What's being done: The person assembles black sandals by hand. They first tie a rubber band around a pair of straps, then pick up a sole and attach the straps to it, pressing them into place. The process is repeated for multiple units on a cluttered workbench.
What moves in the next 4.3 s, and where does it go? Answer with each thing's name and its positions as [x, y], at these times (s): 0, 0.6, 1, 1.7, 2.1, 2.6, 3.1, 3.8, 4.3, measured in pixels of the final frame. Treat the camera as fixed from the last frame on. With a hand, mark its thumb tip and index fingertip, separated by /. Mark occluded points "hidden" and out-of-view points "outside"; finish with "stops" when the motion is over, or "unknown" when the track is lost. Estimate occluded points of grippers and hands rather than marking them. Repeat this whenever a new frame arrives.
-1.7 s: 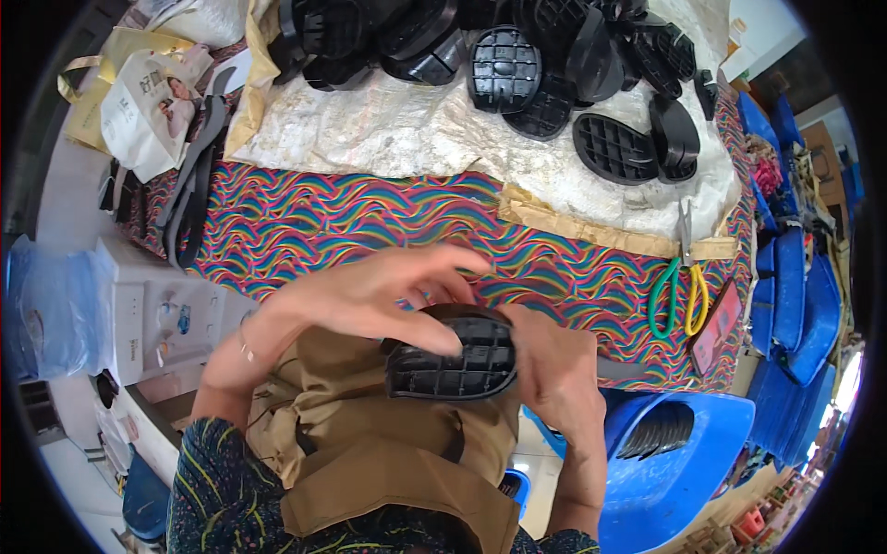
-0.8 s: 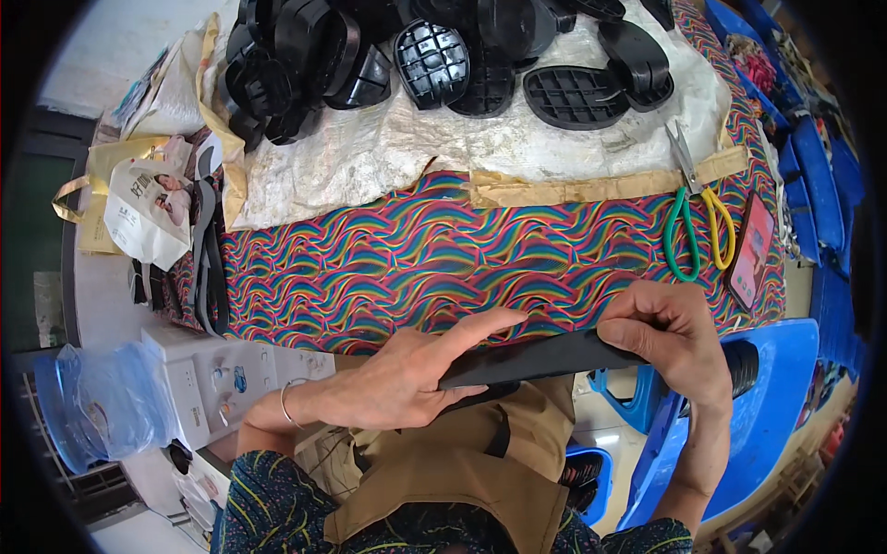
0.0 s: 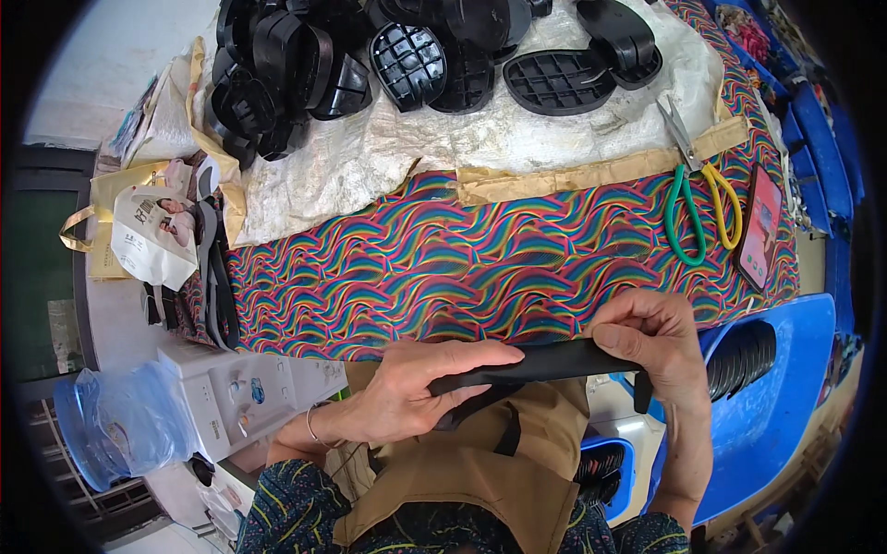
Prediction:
black grid-patterned sole piece: [474, 397] [475, 388] [481, 359] [472, 340] [489, 314] [530, 292] [542, 288] [546, 311] [500, 309]
black edging strip: [543, 363] [516, 352] [521, 310] [533, 271] [549, 276] [539, 240] [525, 224] [548, 292] [500, 266]
left hand: [485, 387]/[516, 351] [482, 370]/[490, 328] [490, 331]/[488, 286] [489, 317]/[497, 267] [495, 284]/[503, 234] [509, 260]/[510, 217] [515, 263]/[508, 218] [517, 301]/[499, 252] [477, 300]/[454, 264]
right hand: [600, 333]/[593, 325] [560, 351]/[557, 341] [551, 339]/[547, 323] [611, 298]/[606, 284] [580, 328]/[576, 313] [556, 330]/[551, 311] [559, 342]/[554, 305] [553, 362]/[559, 301] [538, 329]/[541, 297]

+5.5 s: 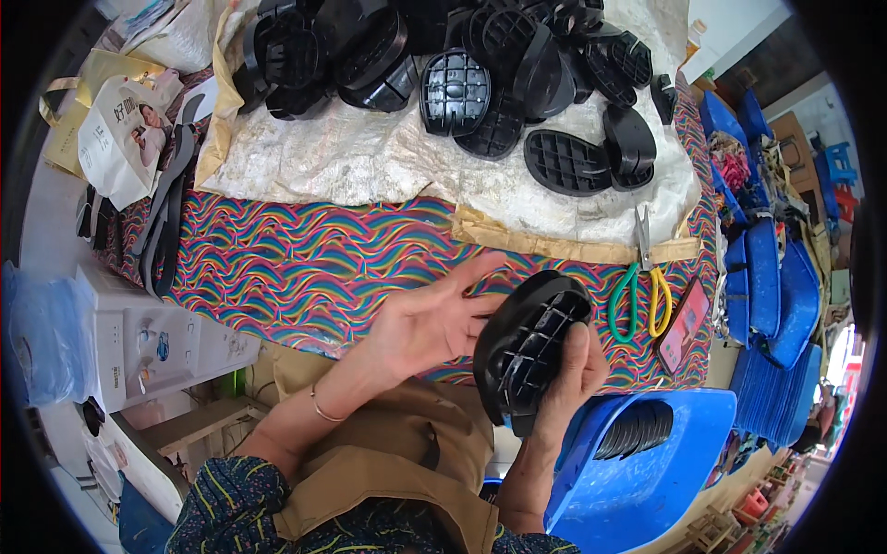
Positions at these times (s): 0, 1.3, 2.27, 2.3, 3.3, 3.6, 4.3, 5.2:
black grid-patterned sole piece: [532, 349] [527, 348] [463, 369] [463, 373] [477, 346] [480, 305] [473, 294] [480, 293]
black edging strip: [511, 312] [541, 291] [478, 315] [480, 317] [483, 291] [476, 243] [472, 235] [492, 237]
left hand: [462, 284]/[510, 265] [512, 314]/[514, 281] [480, 369]/[510, 305] [480, 370]/[510, 305] [489, 335]/[494, 269] [484, 297]/[473, 233] [469, 290]/[441, 223] [484, 296]/[469, 229]
right hand: [575, 328]/[556, 305] [567, 341]/[567, 318] [535, 325]/[509, 317] [527, 327]/[503, 319] [531, 318]/[521, 294] [542, 339]/[519, 305] [493, 360]/[498, 327] [518, 363]/[516, 345]

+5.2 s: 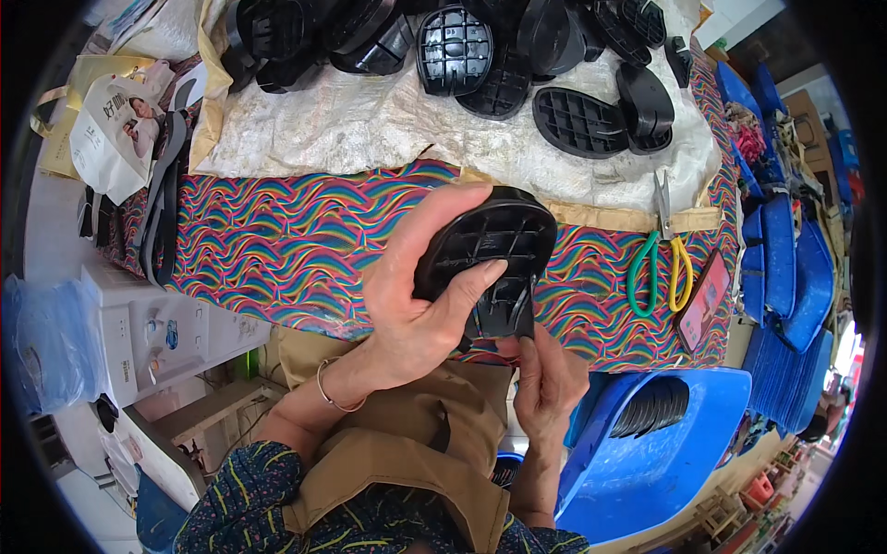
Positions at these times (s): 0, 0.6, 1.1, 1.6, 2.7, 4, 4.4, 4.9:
black grid-patterned sole piece: [488, 263] [503, 284] [504, 291] [511, 289] [498, 277] [515, 296] [497, 311] [496, 287]
black edging strip: [499, 201] [523, 248] [514, 255] [522, 247] [495, 233] [521, 293] [500, 305] [502, 284]
left hand: [491, 267]/[471, 191] [495, 288]/[489, 253] [499, 304]/[469, 255] [509, 302]/[496, 244] [505, 285]/[479, 216] [483, 306]/[529, 251] [464, 307]/[500, 235] [478, 298]/[493, 241]
right hand: [531, 339]/[529, 319] [510, 352]/[519, 323] [548, 333]/[510, 352] [538, 314]/[529, 343] [511, 335]/[489, 354] [529, 316]/[554, 279] [498, 333]/[514, 290] [507, 312]/[527, 272]

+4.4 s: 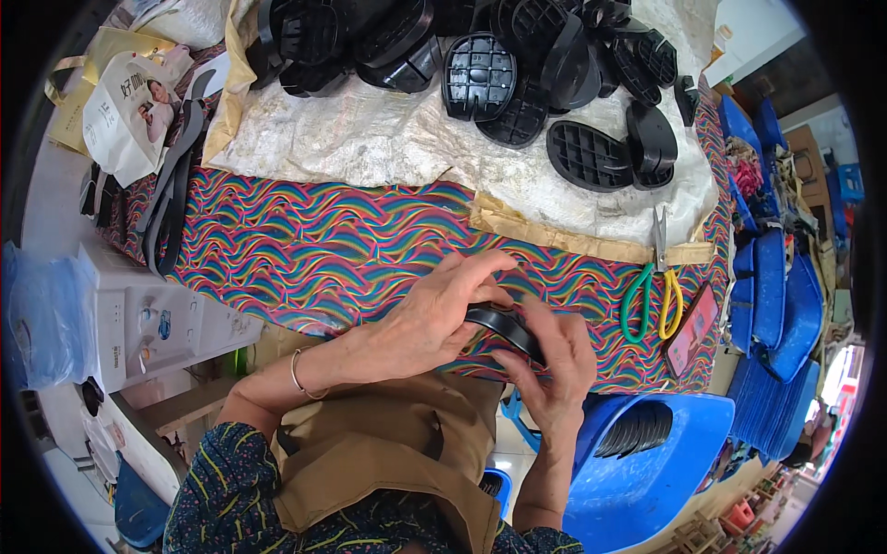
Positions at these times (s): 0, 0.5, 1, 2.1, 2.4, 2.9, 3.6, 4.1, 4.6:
black grid-patterned sole piece: [502, 330] [503, 308] [516, 306] [523, 295] [525, 309] [527, 291] [522, 308] stops
black edging strip: [504, 324] [508, 305] [519, 303] [526, 294] [527, 312] [527, 290] [518, 312] [519, 321] [521, 308]
left hand: [470, 324]/[512, 259] [486, 317]/[505, 265] [493, 303]/[501, 279] [488, 303]/[518, 276] [487, 307]/[518, 288] [502, 297]/[535, 271] [492, 315]/[512, 301] [490, 316]/[507, 305] [498, 306]/[518, 291]
right hand: [500, 350]/[520, 311] [509, 331]/[531, 295] [512, 324]/[535, 289] [568, 306]/[570, 277] [533, 290]/[536, 283] [554, 297]/[560, 274] [539, 320]/[543, 305] [541, 325]/[548, 318] [549, 317]/[562, 283]

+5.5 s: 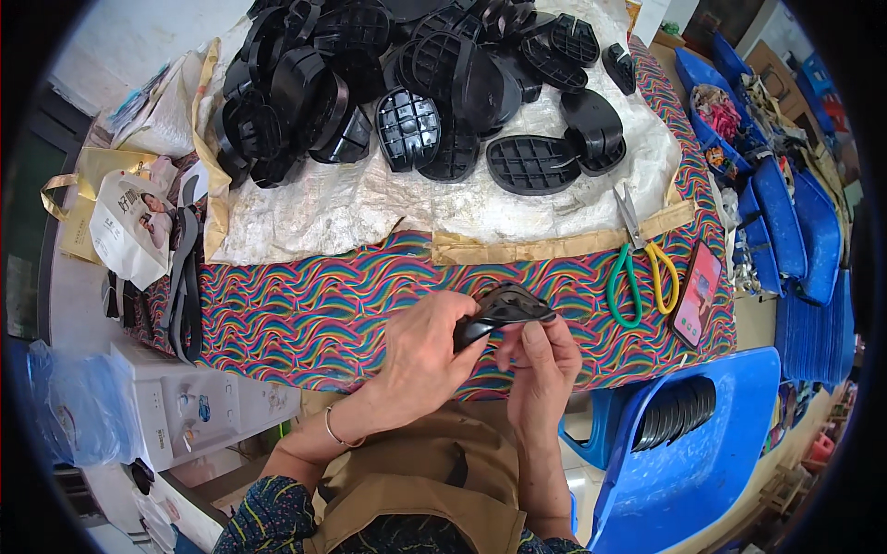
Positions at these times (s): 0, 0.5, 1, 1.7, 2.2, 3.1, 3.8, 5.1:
black grid-patterned sole piece: [499, 313] [493, 315] [481, 320] [458, 340] [453, 344] [464, 346] stops
black edging strip: [485, 324] [483, 324] [495, 317] [455, 362] [447, 368] [454, 370] [458, 365] [465, 366]
left hand: [478, 333]/[469, 310] [486, 343]/[470, 300] [481, 345]/[468, 324] [460, 333]/[472, 288] [454, 340]/[475, 296] [464, 342]/[479, 299] [469, 335]/[478, 292] [483, 340]/[472, 289]
right hand: [536, 323]/[526, 324] [536, 327]/[525, 315] [520, 324]/[520, 308] [482, 343]/[477, 334] [486, 334]/[477, 323] [496, 332]/[493, 331] [493, 332]/[503, 304] [480, 369]/[513, 289]

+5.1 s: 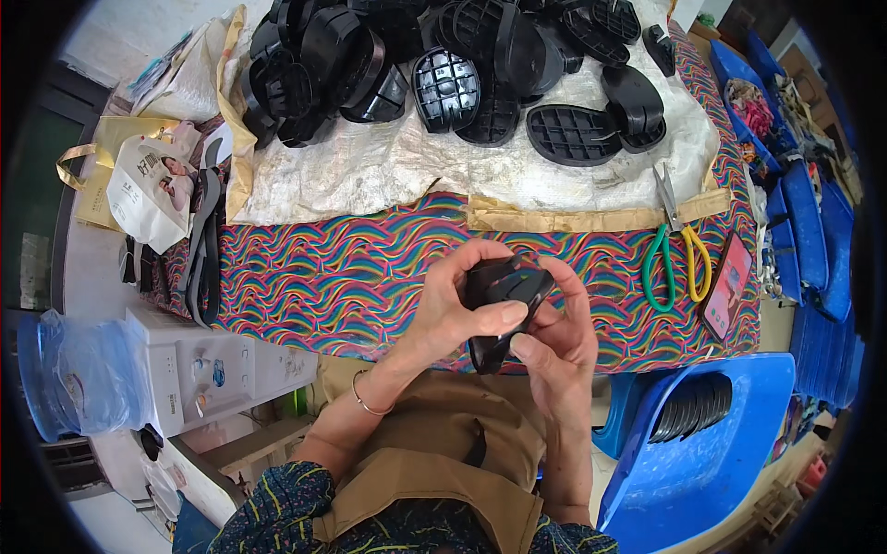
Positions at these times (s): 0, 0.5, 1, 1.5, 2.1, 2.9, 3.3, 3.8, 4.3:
black grid-patterned sole piece: [500, 307] [502, 305] [502, 303] [491, 298] [490, 297] [461, 320] [465, 336] [487, 303] [500, 326]
black edging strip: [499, 337] [500, 335] [509, 326] [493, 310] [485, 312] [478, 286] [485, 299] [490, 296] [502, 323]
left hand: [521, 309]/[509, 257] [526, 304]/[506, 255] [523, 295]/[497, 249] [489, 275]/[495, 245] [487, 273]/[486, 231] [460, 287]/[468, 265] [467, 299]/[465, 276] [472, 311]/[492, 271] [481, 331]/[506, 303]
right hand: [516, 341]/[553, 258] [502, 345]/[550, 266] [534, 306]/[563, 273] [509, 297]/[536, 265] [511, 301]/[530, 272] [491, 298]/[501, 270] [494, 325]/[510, 294] [518, 315]/[519, 285] [525, 333]/[532, 315]

